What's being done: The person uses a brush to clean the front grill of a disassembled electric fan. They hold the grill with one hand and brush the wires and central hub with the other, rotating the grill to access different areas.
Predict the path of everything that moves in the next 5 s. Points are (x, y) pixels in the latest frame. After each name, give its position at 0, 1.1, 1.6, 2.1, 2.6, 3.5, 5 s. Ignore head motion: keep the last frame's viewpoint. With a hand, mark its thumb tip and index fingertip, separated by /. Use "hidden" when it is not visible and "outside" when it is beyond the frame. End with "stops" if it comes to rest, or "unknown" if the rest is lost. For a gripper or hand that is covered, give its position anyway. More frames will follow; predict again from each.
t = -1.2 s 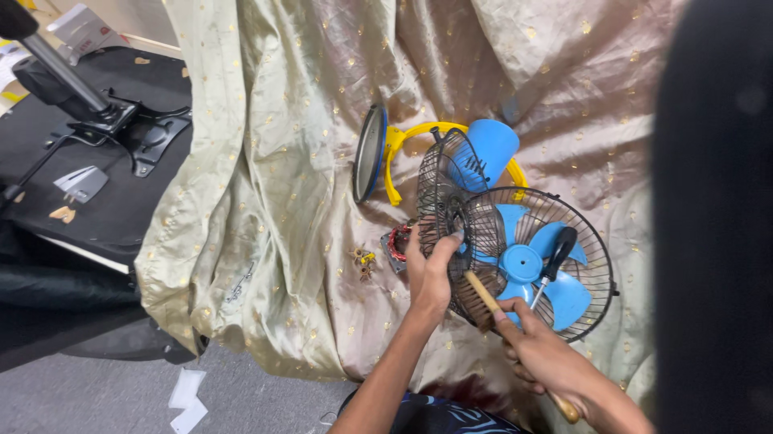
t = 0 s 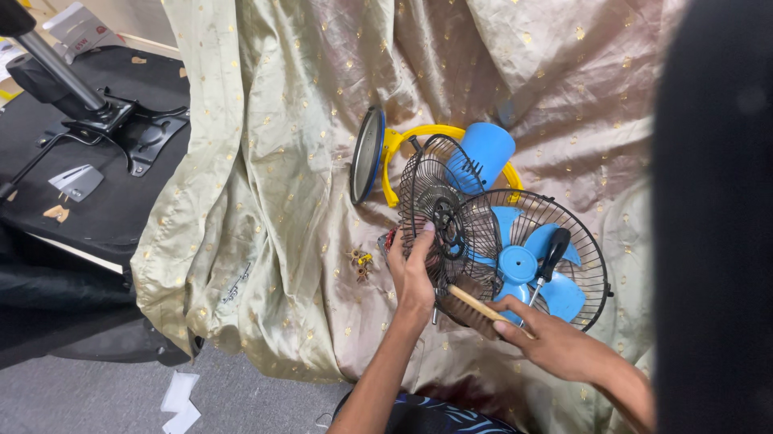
wooden brush with brown bristles: (495, 318) (461, 219) (461, 231) (489, 221) (481, 222) (467, 219) (464, 207)
left hand: (427, 229)/(427, 223) (449, 221)/(417, 195) (450, 224)/(416, 198) (459, 229)/(417, 200) (461, 229)/(421, 200) (460, 237)/(417, 203) (460, 237)/(434, 203)
right hand: (493, 324)/(488, 315) (460, 238)/(463, 209) (454, 251)/(462, 221) (480, 233)/(493, 214) (481, 232)/(491, 221) (470, 244)/(473, 223) (468, 222)/(473, 209)

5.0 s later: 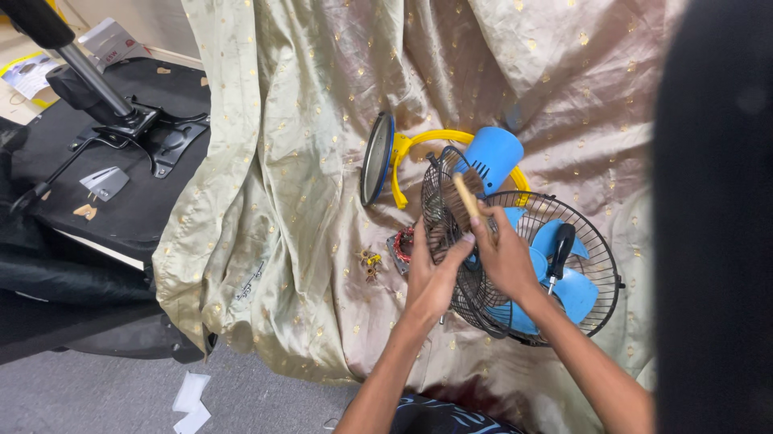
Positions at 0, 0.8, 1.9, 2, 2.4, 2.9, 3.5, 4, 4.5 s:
black wire fan grill with round hub: (459, 236) (445, 239) (449, 190) (444, 185) (428, 187) (469, 221) (462, 208) (460, 219) (437, 227)
wooden brush with brown bristles: (472, 210) (515, 313) (504, 236) (509, 233) (530, 219) (523, 223) (536, 241) (515, 242) (469, 283)
left hand: (467, 237)/(442, 204) (410, 245)/(414, 227) (412, 230)/(413, 192) (399, 225)/(401, 187) (381, 240)/(381, 194) (426, 265)/(431, 210) (407, 242)/(410, 203) (411, 243)/(415, 209) (399, 244)/(411, 211)
right hand: (476, 224)/(481, 212) (509, 319)/(519, 296) (505, 243)/(513, 235) (506, 242)/(525, 221) (519, 250)/(549, 202) (513, 237)/(546, 204) (528, 249)/(556, 208) (511, 262)/(531, 209) (470, 314)/(477, 246)

